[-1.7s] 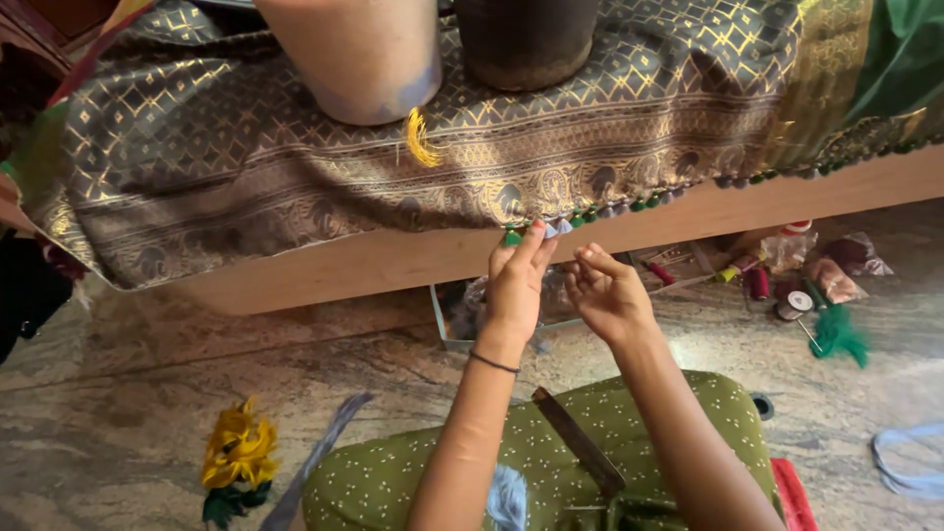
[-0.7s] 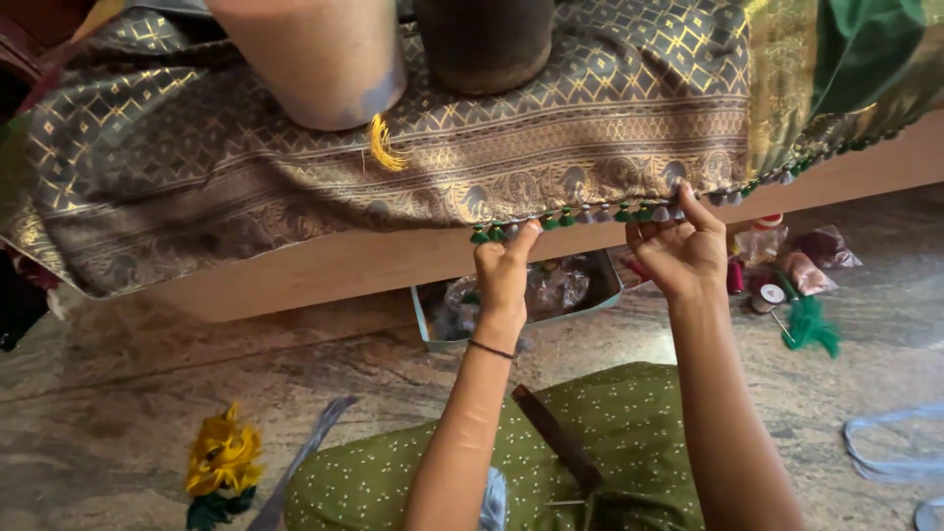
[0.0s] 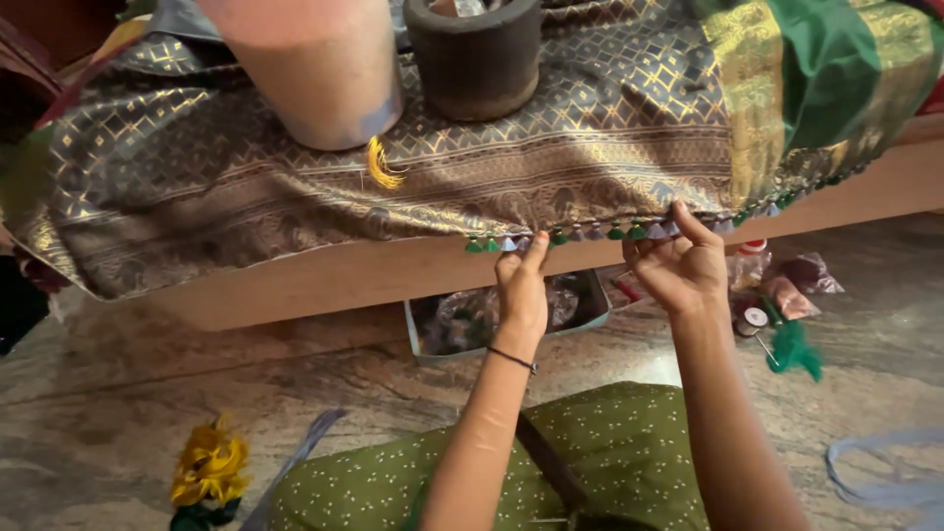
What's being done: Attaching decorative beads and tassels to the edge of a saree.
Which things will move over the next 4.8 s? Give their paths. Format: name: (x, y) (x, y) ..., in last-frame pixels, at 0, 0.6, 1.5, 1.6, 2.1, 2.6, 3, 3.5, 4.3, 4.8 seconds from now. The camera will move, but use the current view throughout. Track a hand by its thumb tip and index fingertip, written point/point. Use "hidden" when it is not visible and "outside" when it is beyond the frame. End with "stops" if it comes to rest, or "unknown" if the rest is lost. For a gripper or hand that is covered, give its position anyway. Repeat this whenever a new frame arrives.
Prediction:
light blue silk thread bundle: (478, 509) (478, 509) (478, 509) (478, 509) (478, 509) (466, 505) (502, 511) outside (778, 372) (722, 366)
brown comb: (550, 462) (550, 462) (550, 462) (550, 462) (550, 462) (550, 462) (550, 462) (535, 428) (755, 381) (717, 391)
grey and gold brocade saree: (435, 165) (415, 175) (422, 185) (423, 187) (430, 172) (437, 155) (442, 142) stops
left hand: (539, 238)/(531, 265) (422, 251)/(463, 235) (487, 250)/(485, 247) (485, 251)/(484, 248) unknown
right hand: (683, 204)/(672, 205) (838, 211)/(821, 209) (509, 253)/(511, 246) (506, 253)/(514, 246) (531, 419)/(525, 403) outside (522, 428)/(518, 415) (545, 450)/(549, 433) (765, 413)/(750, 413) (731, 438)/(727, 428)

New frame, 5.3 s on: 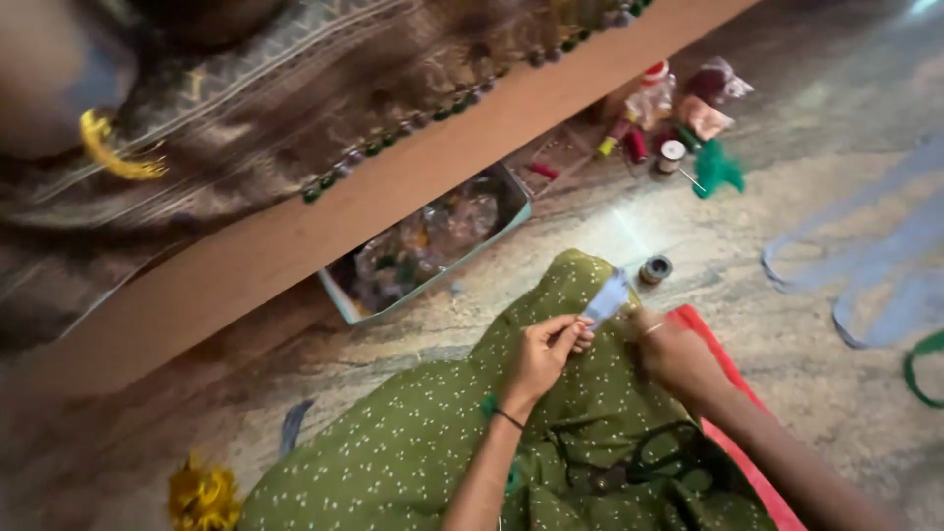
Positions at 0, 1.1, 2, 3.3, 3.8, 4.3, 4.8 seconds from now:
light blue silk thread bundle: (605, 301) (554, 310) (262, 314) (237, 275) (252, 285) (222, 283) (108, 278)
brown comb: (634, 299) (657, 255) hidden hidden hidden hidden hidden
grey and gold brocade saree: (265, 118) (265, 118) (265, 118) (281, 148) (288, 139) (282, 142) (264, 133)
left hand: (578, 325)/(589, 321) (531, 334)/(541, 328) (304, 214)/(306, 208) (302, 213)/(295, 219) (310, 213)/(322, 222) (317, 213)/(325, 216) (293, 207)/(303, 206)
right hand: (653, 319)/(651, 309) (672, 290)/(673, 300) (351, 223)/(345, 221) (349, 224)/(349, 221) (348, 224)/(349, 223) (340, 216)/(352, 206) (289, 195)/(292, 188)

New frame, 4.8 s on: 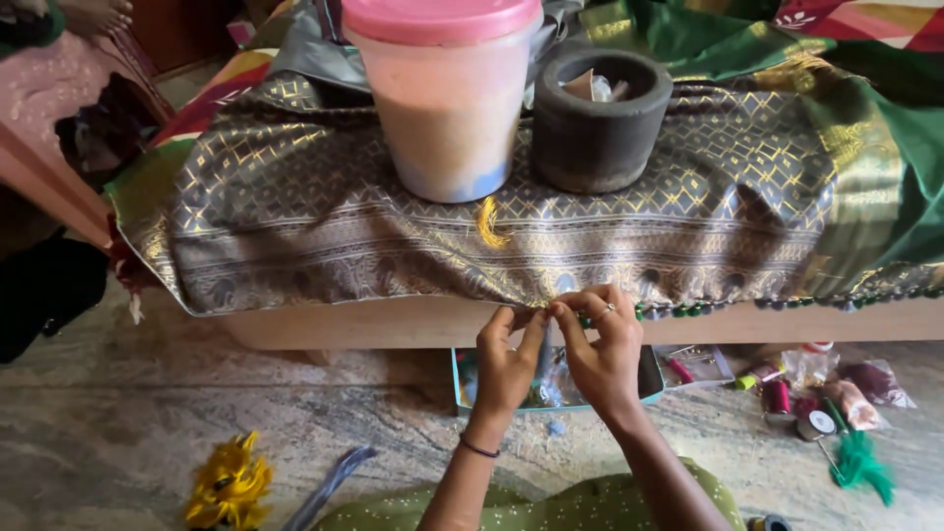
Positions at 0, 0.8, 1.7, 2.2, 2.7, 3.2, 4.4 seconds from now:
light blue silk thread bundle: (547, 354) (545, 357) (542, 372) (551, 356) (563, 303) (570, 289) (536, 358)
left hand: (544, 314)/(545, 315) (542, 319)/(555, 317) (545, 321)/(551, 317) (535, 316)/(538, 341) (539, 321)/(566, 326) (555, 336)/(563, 326) (531, 349)/(520, 365)
right hand: (556, 308)/(560, 304) (554, 294)/(559, 288) (560, 291)/(561, 286) (577, 260)/(578, 260) (608, 172)/(610, 174) (618, 162)/(625, 158) (537, 338)/(528, 358)

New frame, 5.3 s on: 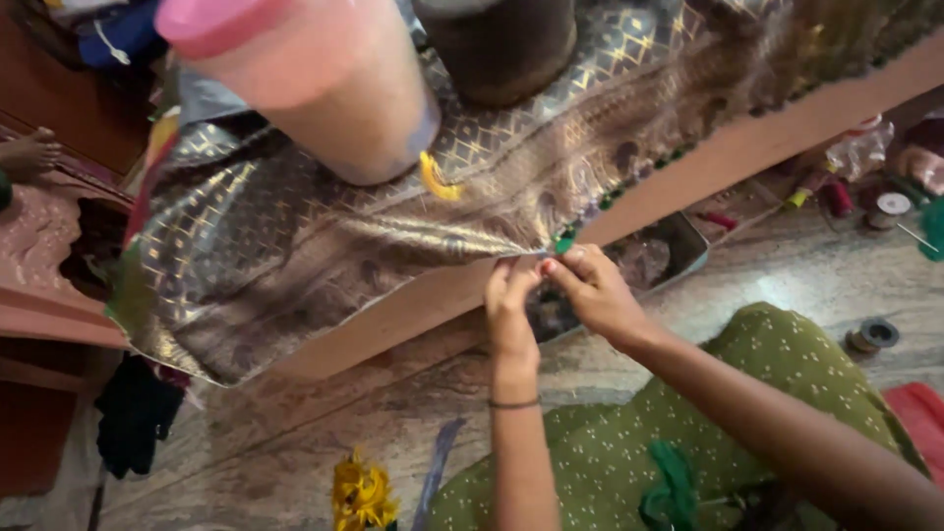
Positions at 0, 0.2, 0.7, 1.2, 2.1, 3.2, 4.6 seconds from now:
light blue silk thread bundle: (546, 265) (547, 272) (559, 296) (534, 276) (532, 288) (530, 274) (546, 294)
brown comb: hidden hidden outside (697, 370) (548, 292) (719, 477) (719, 477)
needle with fine gold thread: hidden hidden (723, 503) (723, 503) hidden hidden (536, 242)
grey and gold brocade saree: (457, 177) (459, 195) (460, 228) (457, 198) (446, 175) (451, 182) (448, 187)
left hand: (534, 266)/(533, 246) (539, 264)/(545, 273) (530, 256)/(542, 255) (518, 246)/(530, 244) (510, 251)/(521, 246) (533, 279)/(547, 280) (527, 267)/(534, 262)
right hand: (546, 269)/(545, 273) (548, 276)/(536, 275) outside/(771, 498) (704, 379)/(656, 366) (591, 298)/(571, 278) (722, 426)/(710, 426) (578, 255)/(557, 235)

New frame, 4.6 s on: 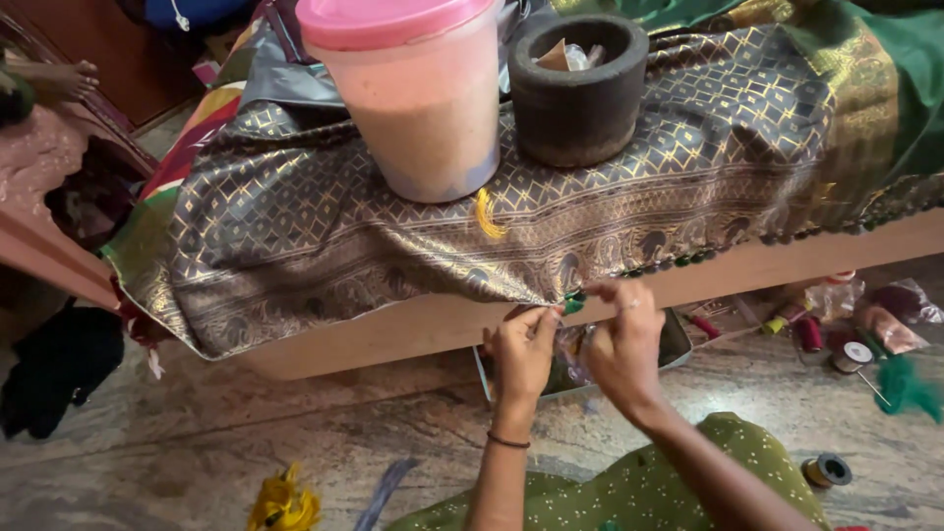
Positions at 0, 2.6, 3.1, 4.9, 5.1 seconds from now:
light blue silk thread bundle: (566, 342) (553, 339) (548, 346) (556, 358) (562, 361)
grey and gold brocade saree: (499, 221) (525, 216) (507, 221) (496, 236) (505, 234)
left hand: (555, 313)/(560, 310) (549, 308)/(545, 302) (544, 314)/(540, 309) (553, 318)/(550, 314) (558, 318)/(559, 314)
right hand: (611, 313)/(595, 290) outside (893, 491)/(858, 478) unknown

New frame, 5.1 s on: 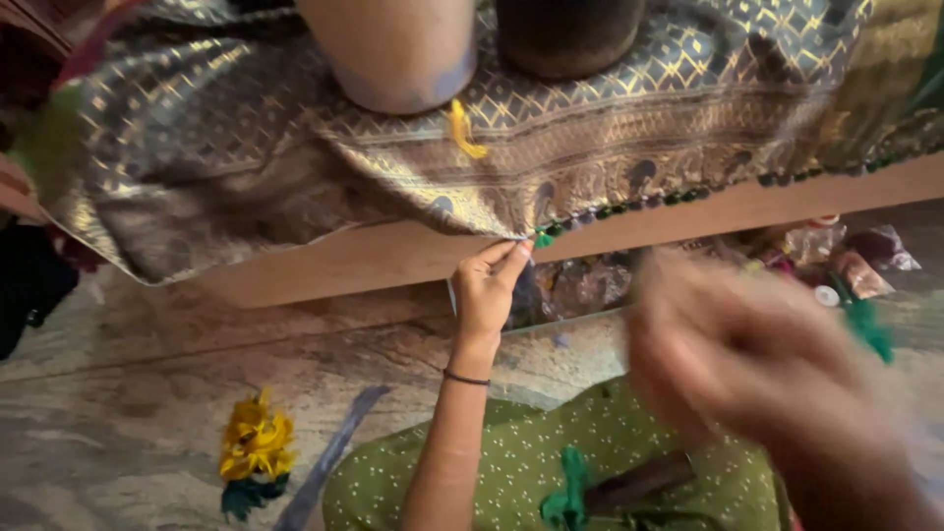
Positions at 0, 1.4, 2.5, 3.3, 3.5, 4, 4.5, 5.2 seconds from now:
light blue silk thread bundle: (525, 291) hidden (535, 295) (509, 278) (515, 280) (531, 284) (517, 267) (533, 285)
needle with fine gold thread: hidden hidden (587, 237) (524, 229) (526, 234) (532, 247) (528, 235) (532, 247)
right hand: (643, 304)/(644, 332) (494, 238)/(498, 227) (582, 256)/(577, 251) (543, 243)/(526, 236) (494, 232)/(493, 227) (540, 251)/(529, 240) (554, 242)/(530, 232) (540, 256)/(527, 247)

